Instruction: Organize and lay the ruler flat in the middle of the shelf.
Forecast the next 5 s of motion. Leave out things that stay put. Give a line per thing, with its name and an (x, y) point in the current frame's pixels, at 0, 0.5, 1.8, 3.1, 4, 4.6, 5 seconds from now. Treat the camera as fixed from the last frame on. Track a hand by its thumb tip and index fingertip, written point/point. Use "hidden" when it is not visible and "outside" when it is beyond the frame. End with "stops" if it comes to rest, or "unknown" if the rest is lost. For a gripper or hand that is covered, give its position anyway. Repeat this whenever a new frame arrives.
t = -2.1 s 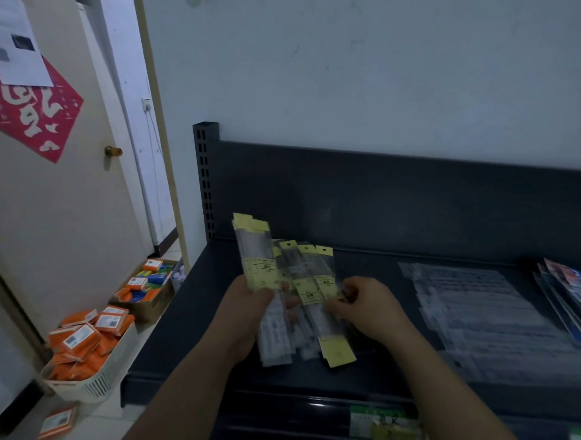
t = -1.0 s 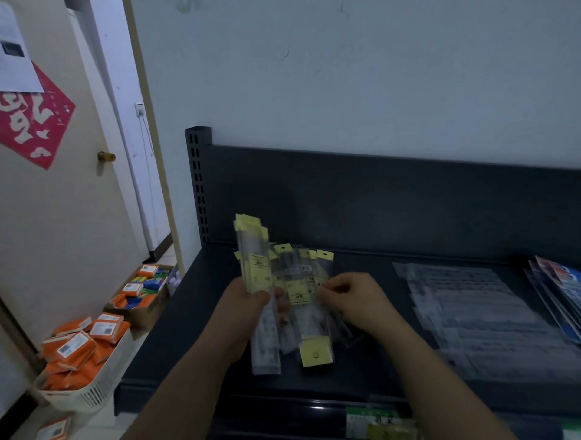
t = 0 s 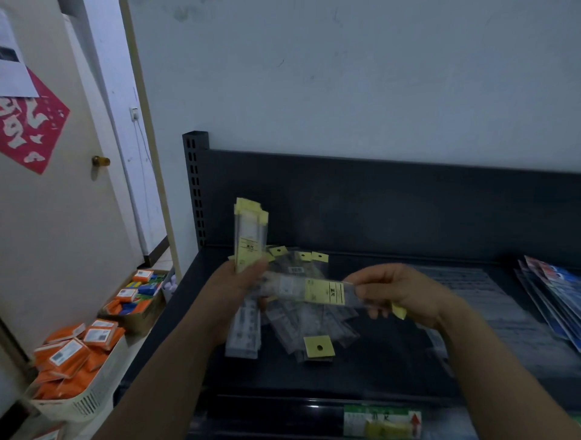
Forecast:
bunch of yellow-labelled rulers: (248, 275) (297, 309) (239, 281) (253, 297) (263, 291) (245, 302) (248, 303)
yellow-labelled ruler: (307, 308) hidden (332, 269) hidden hidden hidden hidden
yellow-labelled ruler: hidden hidden (324, 296) (325, 294) (282, 285) hidden hidden
left hand: (267, 260)/(272, 267) (311, 311)/(322, 293) (255, 267)/(263, 270) (260, 303)/(273, 297) (271, 284)/(272, 275) (246, 292)/(261, 288) (246, 291)/(262, 290)
right hand: (356, 295)/(344, 287) (338, 255)/(342, 257) (346, 281)/(338, 278) (310, 300)/(331, 297) (282, 290)/(276, 284) (305, 297)/(316, 291) (313, 303)/(335, 302)

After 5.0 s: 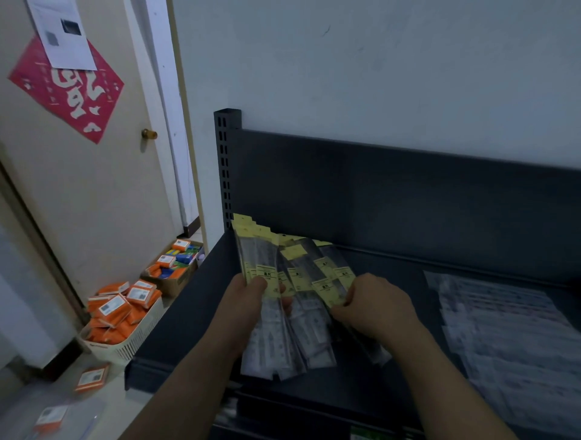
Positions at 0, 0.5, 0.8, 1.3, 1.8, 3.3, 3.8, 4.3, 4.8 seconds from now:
bunch of yellow-labelled rulers: (263, 296) (265, 295) (264, 295) (264, 295) (271, 285) (263, 287) (264, 296) stops
yellow-labelled ruler: (350, 289) (356, 290) (365, 284) (342, 291) (339, 269) hidden hidden hidden hidden
yellow-labelled ruler: hidden hidden hidden hidden hidden (335, 315) (343, 310) (347, 281) (339, 287)
left hand: (262, 283)/(279, 284) (264, 283)/(279, 286) (265, 282)/(281, 285) (264, 283)/(276, 283) (285, 269)/(288, 271) (274, 278)/(283, 277) (275, 289)/(285, 290) stops
right hand: (333, 305)/(357, 309) (354, 295)/(373, 305) (372, 281)/(385, 300) (332, 322)/(354, 320) (344, 285)/(330, 292) (323, 322)/(343, 299) (330, 322)/(352, 298) (341, 288)/(353, 292) (331, 309)/(349, 301)

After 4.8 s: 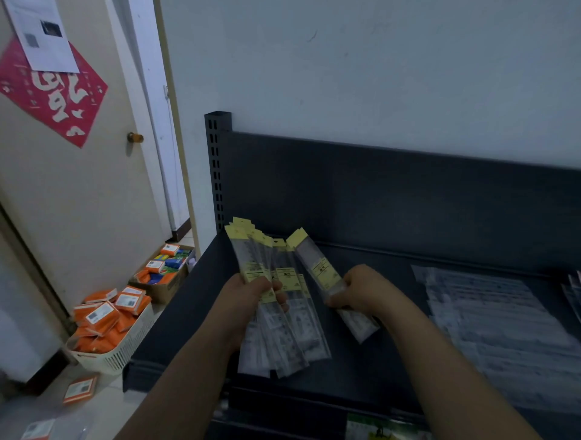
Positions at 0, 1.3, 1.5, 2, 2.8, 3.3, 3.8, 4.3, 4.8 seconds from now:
bunch of yellow-labelled rulers: (261, 296) (234, 292) (235, 295) (244, 293) (254, 278) (262, 287) (257, 290) (251, 288) (240, 296)
yellow-labelled ruler: hidden (291, 290) (291, 289) (309, 266) hidden hidden hidden hidden hidden
yellow-labelled ruler: hidden hidden hidden hidden hidden (302, 290) (299, 264) hidden hidden
yellow-labelled ruler: hidden hidden hidden hidden (316, 298) (316, 298) (316, 298) (310, 299) (292, 306)
clear rulers in plain sleeves: hidden (341, 275) (339, 271) (339, 271) (312, 257) (347, 266) stops
left hand: (268, 287)/(277, 288) (239, 277)/(245, 277) (240, 280)/(244, 283) (247, 280)/(256, 280) (261, 264)/(263, 261) (270, 279)/(276, 280) (274, 265)/(275, 270) (255, 276)/(261, 272) (244, 283)/(249, 281)
right hand: (325, 304)/(341, 296) (328, 287)/(323, 279) (284, 304)/(297, 283) (326, 275)/(340, 294) (313, 268)/(304, 264) (309, 300)/(330, 305) (320, 269)/(311, 278) (306, 301)/(308, 281) (297, 307)/(280, 303)

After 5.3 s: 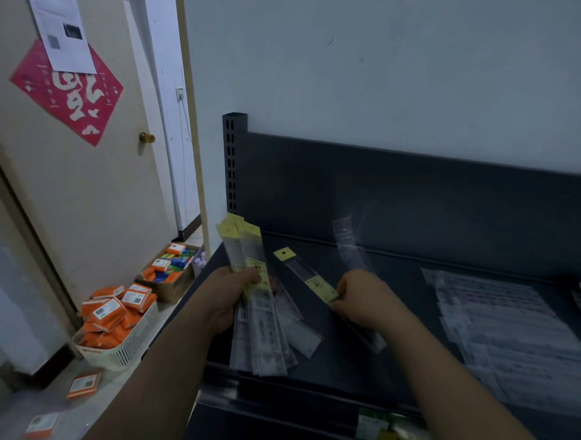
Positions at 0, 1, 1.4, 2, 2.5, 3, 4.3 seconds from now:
bunch of yellow-labelled rulers: (254, 292) (315, 263) (373, 254) (416, 262) (378, 264) (383, 267) (345, 282)
clear rulers in plain sleeves: (356, 265) (356, 265) (289, 303) (342, 284) (281, 275) (283, 269) (287, 245)
left hand: (257, 281)/(265, 282) (303, 245)/(302, 245) (317, 302)/(306, 270) (371, 298)/(372, 278) (303, 256)/(288, 255) (305, 286)/(301, 255) (333, 271)/(332, 244)
right hand: (330, 301)/(342, 301) (319, 274)/(311, 283) (375, 261)/(366, 273) (419, 271)/(411, 282) (380, 274)/(388, 282) (386, 278)/(394, 289) (364, 296)/(360, 271)

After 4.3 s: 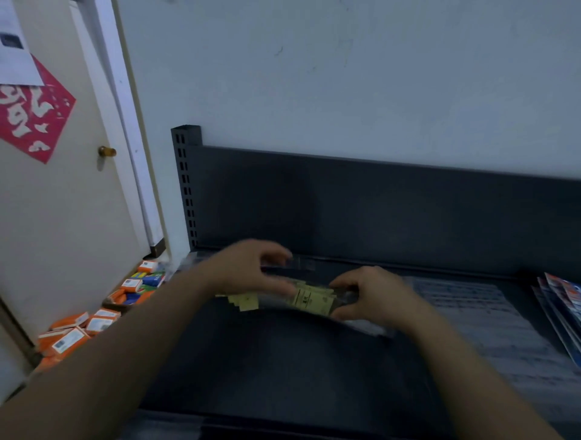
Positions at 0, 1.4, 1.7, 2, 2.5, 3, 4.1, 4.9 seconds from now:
bunch of yellow-labelled rulers: (310, 299) (306, 304) (315, 289) (315, 291) (313, 314) (316, 336) (317, 343) (312, 343)
left hand: (295, 290)/(295, 259) (272, 307)/(265, 283) (292, 287)/(285, 270) (307, 294)/(300, 262) (311, 329)/(300, 285) (297, 365)/(301, 317) (290, 303)/(278, 284) (254, 265)/(251, 261)
right hand: (330, 314)/(325, 286) (342, 317)/(343, 300) (350, 295)/(346, 281) (322, 310)/(341, 267) (324, 342)/(347, 291) (346, 373)/(350, 323) (355, 299)/(352, 288) (335, 277)/(331, 262)

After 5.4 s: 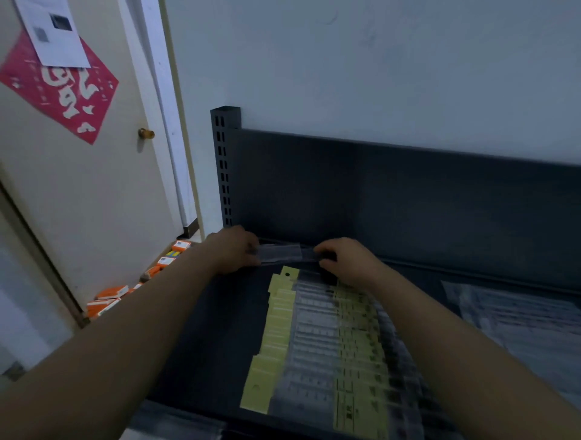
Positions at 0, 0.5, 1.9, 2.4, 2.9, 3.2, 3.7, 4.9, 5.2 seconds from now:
clear rulers in plain sleeves: (272, 253) (278, 252) (410, 304) (557, 326) outside (534, 328) outside outside outside
left hand: (260, 261)/(256, 244) (264, 264)/(261, 249) (388, 290)/(390, 305) (462, 337)/(444, 319) (523, 280)/(510, 273) (456, 269)/(473, 273) (574, 309)/(572, 321) outside outside/(546, 308)
right hand: (320, 259)/(315, 248) (343, 248)/(322, 248) (410, 280)/(395, 282) (495, 288)/(504, 294) (560, 282)/(560, 290) outside/(561, 304) outside/(560, 330) outside outside

